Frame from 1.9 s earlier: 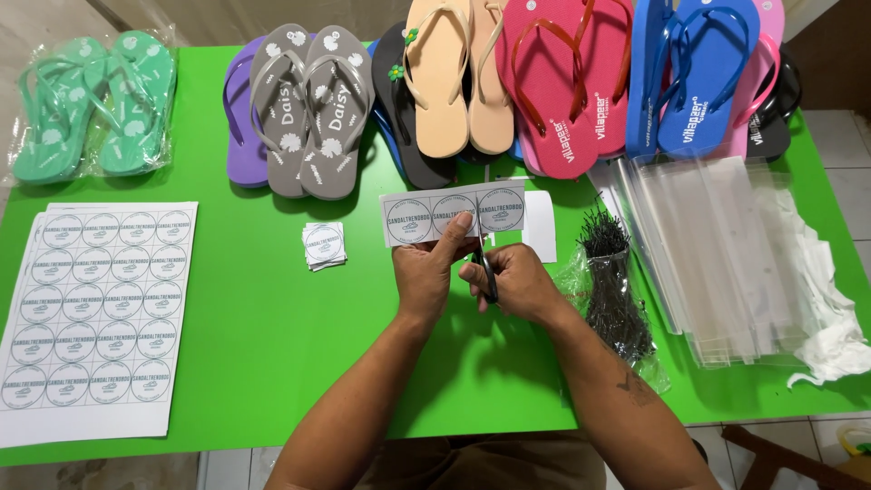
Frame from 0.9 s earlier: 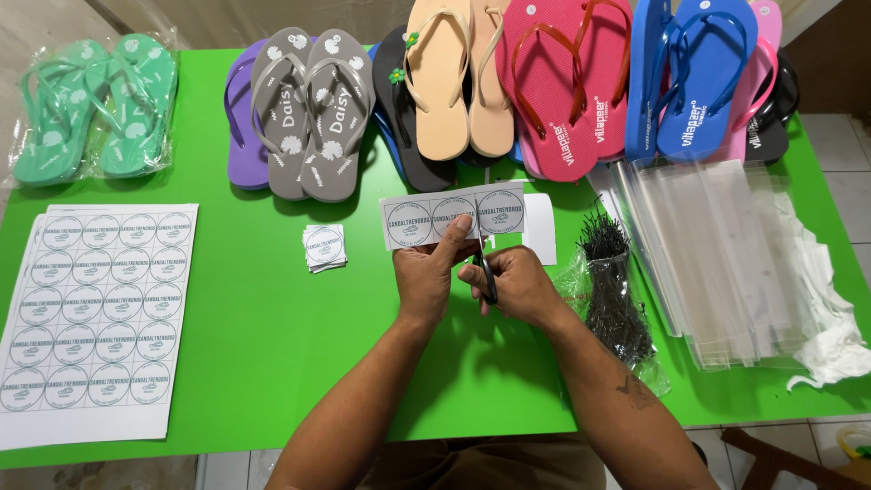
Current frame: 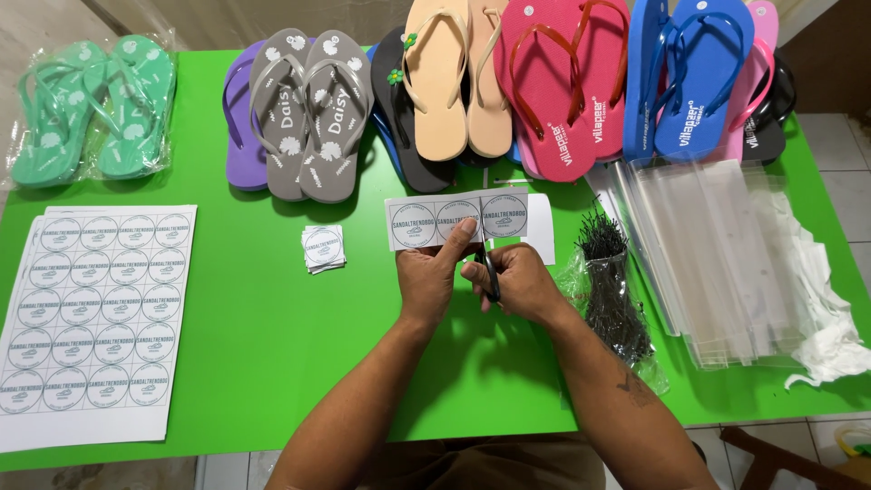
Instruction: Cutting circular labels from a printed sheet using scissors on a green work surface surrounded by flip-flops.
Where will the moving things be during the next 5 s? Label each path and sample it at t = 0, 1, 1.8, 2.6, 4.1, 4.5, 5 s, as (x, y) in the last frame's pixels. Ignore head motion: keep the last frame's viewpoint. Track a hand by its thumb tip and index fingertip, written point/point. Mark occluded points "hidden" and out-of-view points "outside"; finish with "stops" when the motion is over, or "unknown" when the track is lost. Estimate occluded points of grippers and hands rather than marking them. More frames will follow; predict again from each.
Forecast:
black-handled scissors: (486, 257) (485, 258) (491, 255) (490, 257) (544, 226) (561, 227) (544, 224)
strip of printed round labels: (456, 218) (456, 219) (461, 221) (461, 221) (410, 215) (368, 211) (368, 211)
single square-cut printed label: hidden hidden hidden hidden (483, 229) (511, 202) (473, 220)
left hand: (475, 220)/(465, 212) (474, 220)/(463, 212) (480, 228)/(468, 216) (482, 231)/(467, 216) (454, 211)/(444, 208) (394, 206)/(461, 231) (479, 225)/(472, 236)
right hand: (459, 265)/(478, 293) (458, 265)/(477, 294) (464, 260)/(480, 290) (464, 261)/(482, 291) (500, 226)/(530, 213) (521, 211)/(550, 205) (497, 228)/(522, 212)

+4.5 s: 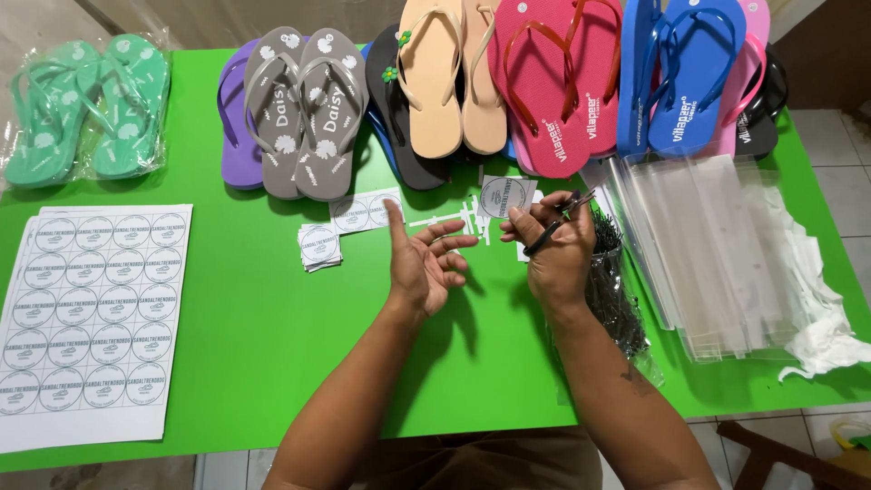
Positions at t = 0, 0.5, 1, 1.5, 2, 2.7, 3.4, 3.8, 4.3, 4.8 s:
black-handled scissors: (557, 222) (539, 219) (489, 245) (477, 264) stops
single square-cut printed label: (506, 197) (469, 216) (443, 203) (451, 205) (455, 208) (455, 208) (454, 207) stops
left hand: (390, 203)/(457, 227) (475, 221)/(468, 231) (449, 211)/(443, 220) (453, 215)/(447, 226) (459, 218)/(451, 229) (459, 219)/(452, 229) (457, 218)/(450, 228) stops
right hand: (517, 207)/(545, 200) (493, 223)/(517, 207) (472, 244)/(468, 277) (452, 274)/(463, 297) (456, 268)/(467, 298) (454, 266)/(466, 298) stops

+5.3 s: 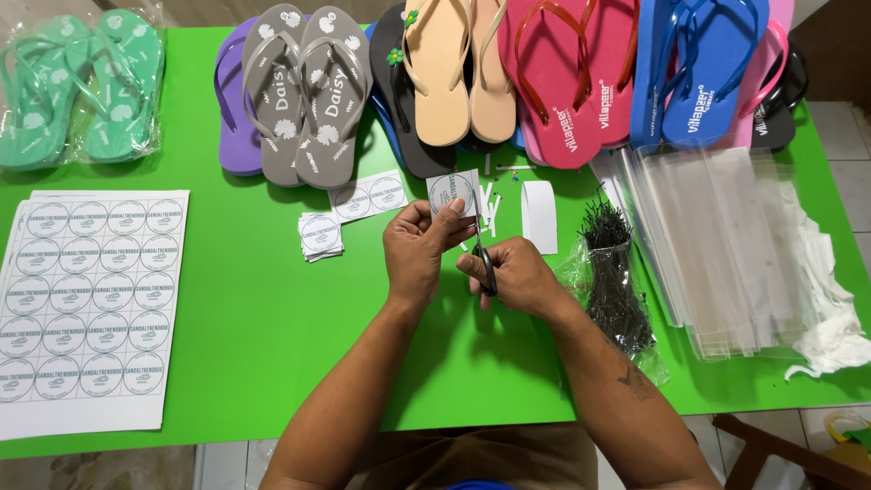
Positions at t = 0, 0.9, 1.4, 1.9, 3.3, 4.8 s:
single square-cut printed label: (453, 195) (445, 199) (449, 202) (448, 201) (453, 208) (458, 217)

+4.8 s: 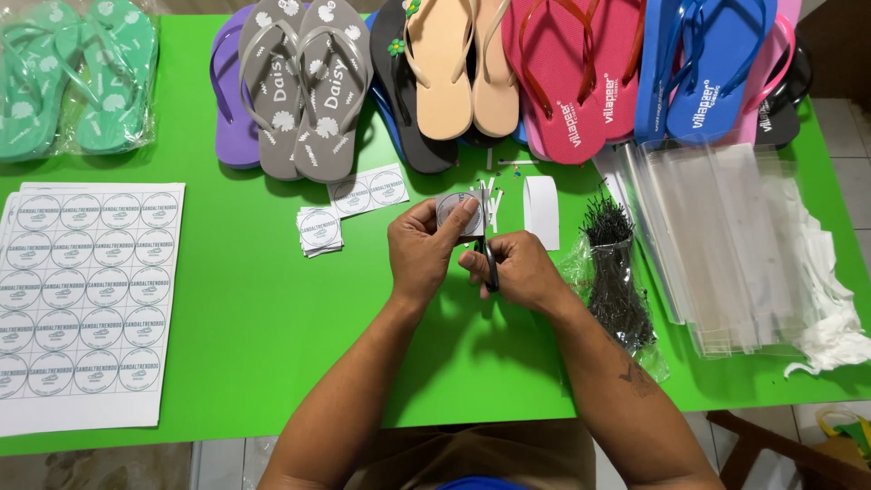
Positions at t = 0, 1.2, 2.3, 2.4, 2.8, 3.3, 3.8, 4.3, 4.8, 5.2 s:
black-handled scissors: (487, 248) (485, 244) (501, 226) (501, 227) (498, 227) (496, 227) (494, 228) (496, 230) (511, 227) (530, 222)
strip of printed round labels: (367, 191) (367, 191) (367, 191) (367, 191) (367, 191) (367, 191) (360, 196) (360, 218) (400, 238) (403, 252)
single square-cut printed label: (460, 212) (457, 213) (394, 185) (363, 179) (316, 218) stops
left hand: (469, 204)/(462, 205) (467, 201)/(462, 202) (398, 173)/(396, 171) (368, 168)/(367, 162) (323, 203)/(307, 191) (351, 228)/(296, 191) (363, 215)/(323, 192) (396, 225)/(352, 191) (428, 246)/(407, 209) (429, 271)/(395, 227)
right hand: (457, 253)/(474, 279) (457, 249)/(476, 280) (476, 226)/(463, 238) (474, 229)/(463, 239) (468, 232)/(461, 240) (467, 233)/(461, 242) (466, 233)/(460, 241) (467, 234)/(459, 242) (488, 236)/(463, 220) (521, 227)/(479, 202)

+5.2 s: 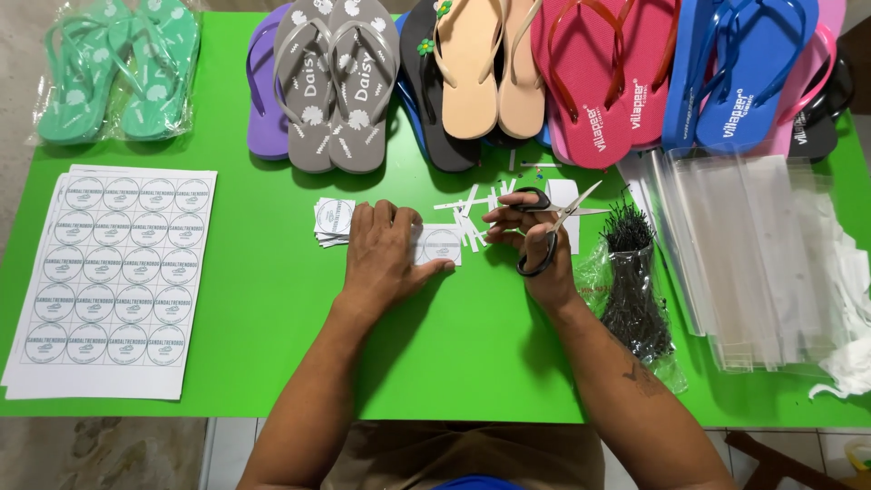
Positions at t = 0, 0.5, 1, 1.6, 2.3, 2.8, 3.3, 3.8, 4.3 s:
black-handled scissors: (550, 225) (534, 228) (521, 231) (537, 225) (564, 217) (569, 212) (563, 212) (556, 215) (546, 215)
strip of printed round labels: (425, 244) (428, 247) (449, 240) (462, 224) (487, 220) (496, 189) (492, 174) (500, 165) (490, 84)
left hand: (446, 269)/(415, 224) (449, 269)/(421, 226) (458, 244)/(442, 233) (457, 223)/(444, 231) (466, 232)/(457, 237) (470, 187)/(467, 196) (498, 193)/(490, 201) (503, 192)/(495, 200) (493, 115)/(489, 129)
right hand: (541, 228)/(499, 203) (511, 234)/(487, 207) (472, 243)/(498, 208) (494, 225)/(527, 206) (520, 207)/(558, 195) (528, 203)/(564, 192) (520, 207)/(555, 193) (516, 210)/(550, 194) (507, 213)/(510, 200)

